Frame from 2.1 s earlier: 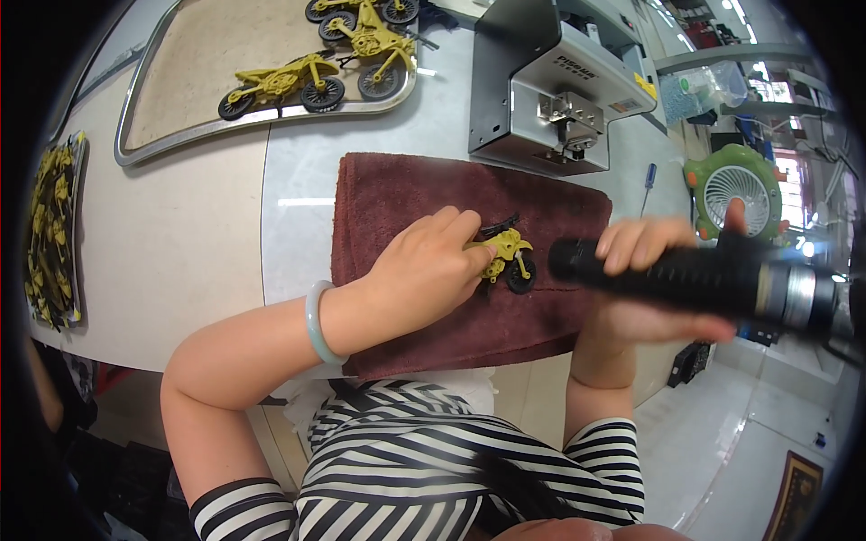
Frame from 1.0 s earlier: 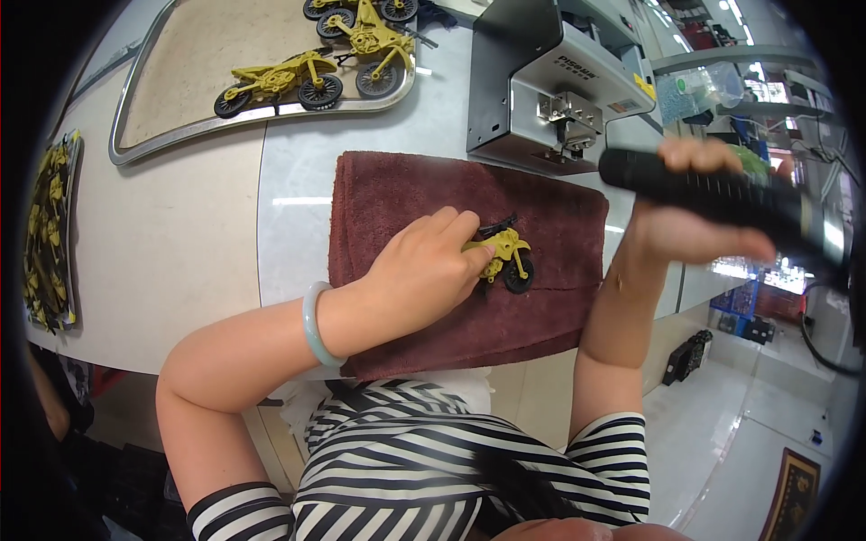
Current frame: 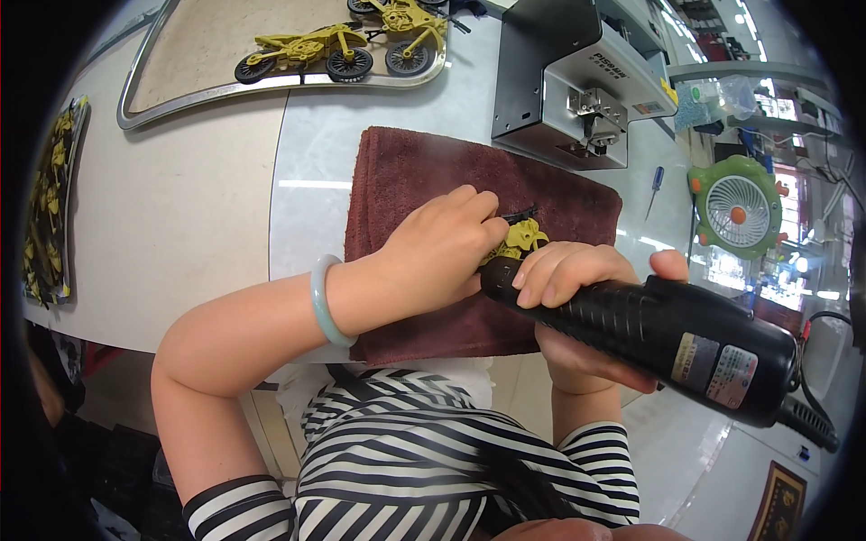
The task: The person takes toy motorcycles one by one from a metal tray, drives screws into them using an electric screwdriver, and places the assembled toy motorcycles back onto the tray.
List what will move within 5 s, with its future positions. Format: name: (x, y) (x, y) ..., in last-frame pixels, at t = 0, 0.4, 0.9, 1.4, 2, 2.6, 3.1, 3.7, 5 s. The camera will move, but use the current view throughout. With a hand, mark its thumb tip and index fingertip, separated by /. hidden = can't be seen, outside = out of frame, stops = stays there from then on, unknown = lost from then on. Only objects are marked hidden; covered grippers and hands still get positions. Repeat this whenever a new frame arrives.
black electric screwdriver: (649, 329) (642, 332) (739, 156) (677, 240) (647, 216) (676, 231) (668, 237) (674, 239) (747, 142)
yellow toy motorcycle: (514, 241) (518, 241) (515, 242) (501, 247) (490, 241) (417, 273) hidden hidden hidden
yellow toy motorcycle: (304, 53) (304, 53) (304, 53) (304, 53) (304, 53) (304, 53) (304, 53) (317, 40) (507, 219)
left hand: (472, 273)/(497, 236) (478, 270)/(500, 236) (487, 282)/(499, 262) (484, 291)/(495, 259) (490, 294)/(492, 276) (392, 274)/(404, 234) (188, 159)/(197, 133) (280, 65)/(299, 34) (478, 239)/(500, 214)
right hand: (642, 374)/(672, 247) (626, 412)/(629, 268) (787, 219)/(766, 116) (717, 354)/(689, 133) (665, 291)/(593, 121) (711, 270)/(692, 185) (699, 276)/(679, 190) (698, 274)/(678, 193) (777, 190)/(724, 108)

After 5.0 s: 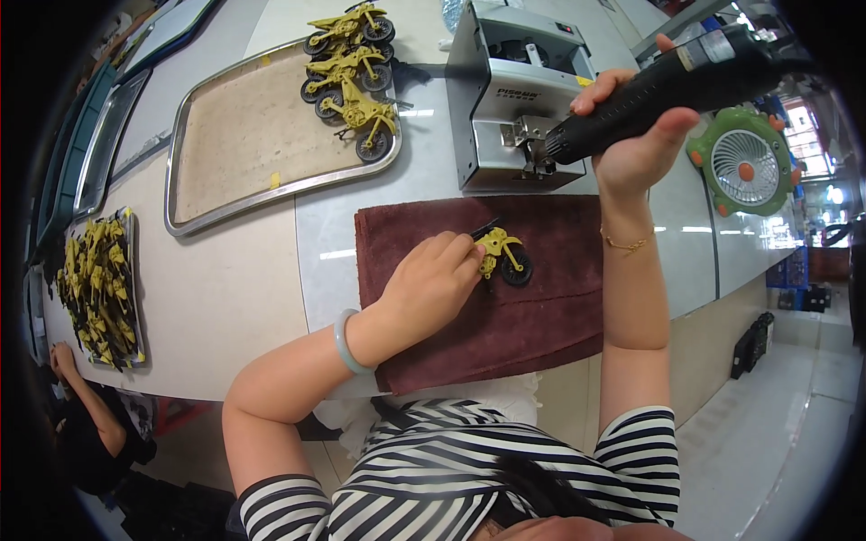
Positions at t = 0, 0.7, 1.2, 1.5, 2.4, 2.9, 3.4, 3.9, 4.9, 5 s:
black electric screwdriver: (656, 95) (622, 239) (599, 247) (594, 265) (620, 191) (596, 187) (687, 165) (661, 211) (692, 259) (687, 160)
right hand: (701, 127)/(628, 72) (649, 310)/(604, 147) (601, 318)/(567, 172) (594, 330)/(570, 185) (659, 249)/(600, 111) (619, 239)/(562, 134) (750, 249)/(711, 88) (722, 280)/(660, 130) (751, 359)/(733, 171) (768, 243)/(725, 91)

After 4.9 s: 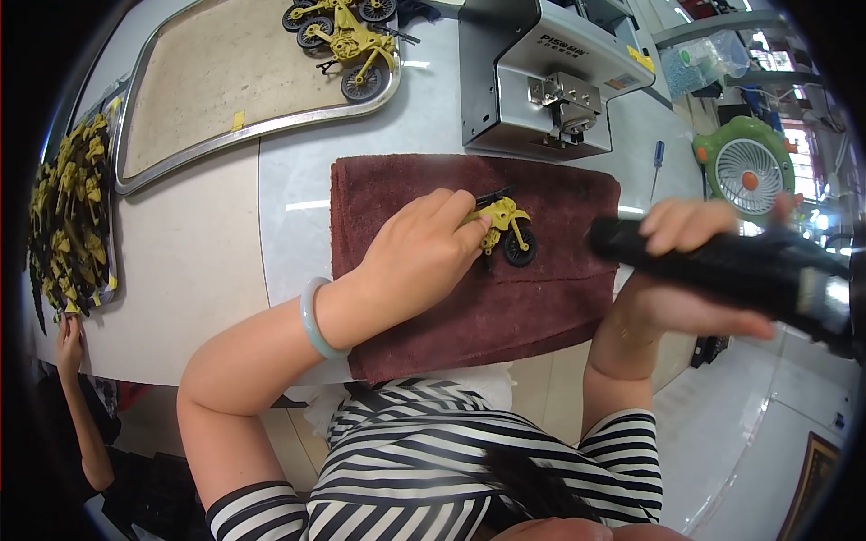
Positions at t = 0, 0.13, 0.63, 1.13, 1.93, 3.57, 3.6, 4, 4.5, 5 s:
black electric screwdriver: (724, 268) (733, 164) (671, 232) (587, 276) (729, 113) (618, 162) (616, 161) (577, 122) (747, 255) (653, 190)
yellow toy motorcycle: (494, 223) (489, 222) (483, 226) (477, 215) (493, 220) (472, 225) (473, 225) (472, 226) (485, 219) (226, 368)
left hand: (465, 247)/(480, 224) (460, 249)/(477, 222) (436, 263)/(479, 221) (433, 256)/(457, 235) (462, 257)/(483, 224) (468, 275)/(478, 238) (469, 275)/(480, 239) (471, 277)/(479, 244) (475, 269)/(491, 236) (215, 386)/(208, 358)
right hand: (763, 379)/(781, 192) (799, 271)/(781, 111) (744, 345)/(695, 111) (517, 311)/(551, 164) (787, 176)/(749, 60) (651, 262)/(582, 51) (639, 262)/(575, 54) (610, 201)/(522, 65) (779, 360)/(756, 174) (690, 213)/(659, 151)

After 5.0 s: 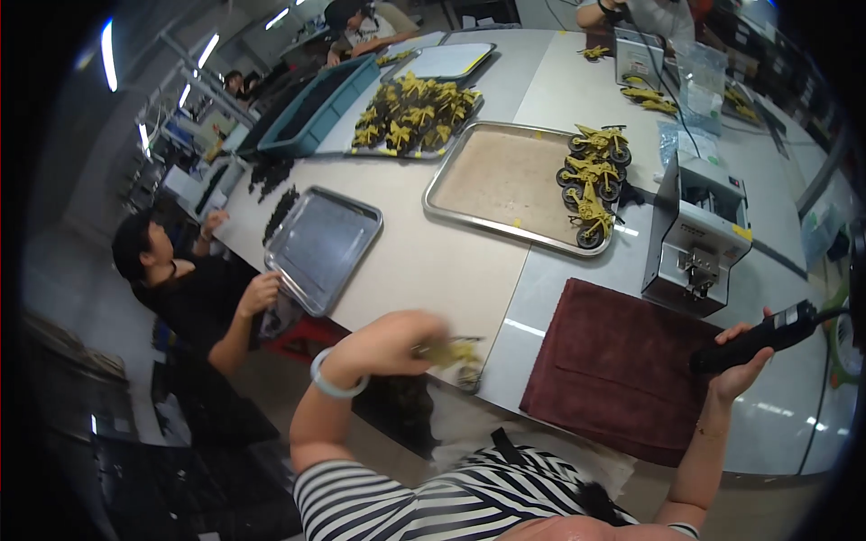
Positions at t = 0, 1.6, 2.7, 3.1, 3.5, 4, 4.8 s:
black electric screwdriver: (755, 339) (771, 305) (732, 318) (709, 315) (797, 277) (766, 283) (722, 387)
left hand: (430, 362)/(441, 344) (609, 369)/(630, 348) (614, 372)/(632, 351) stops
right hand: (776, 353)/(766, 308) (765, 328)/(776, 269) (712, 353)/(724, 276) (690, 350)/(694, 291) (794, 312)/(792, 231) (770, 308)/(776, 238) (707, 424)/(728, 342)

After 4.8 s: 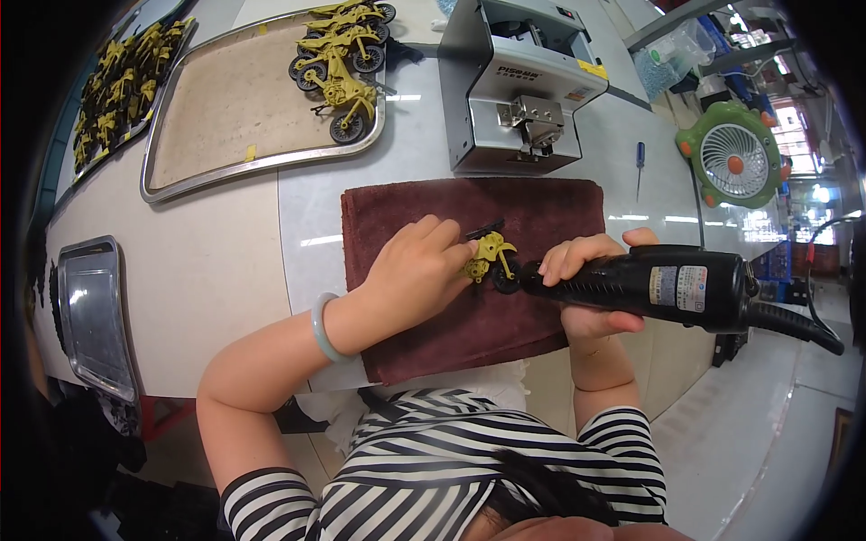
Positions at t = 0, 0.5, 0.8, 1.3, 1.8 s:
black electric screwdriver: (639, 284) (666, 89) (662, 186) (608, 271) (605, 258)
right hand: (639, 342)/(621, 216) (703, 114)/(673, 40) (714, 245)/(665, 105) (617, 350)/(603, 186) (627, 339)/(613, 173)

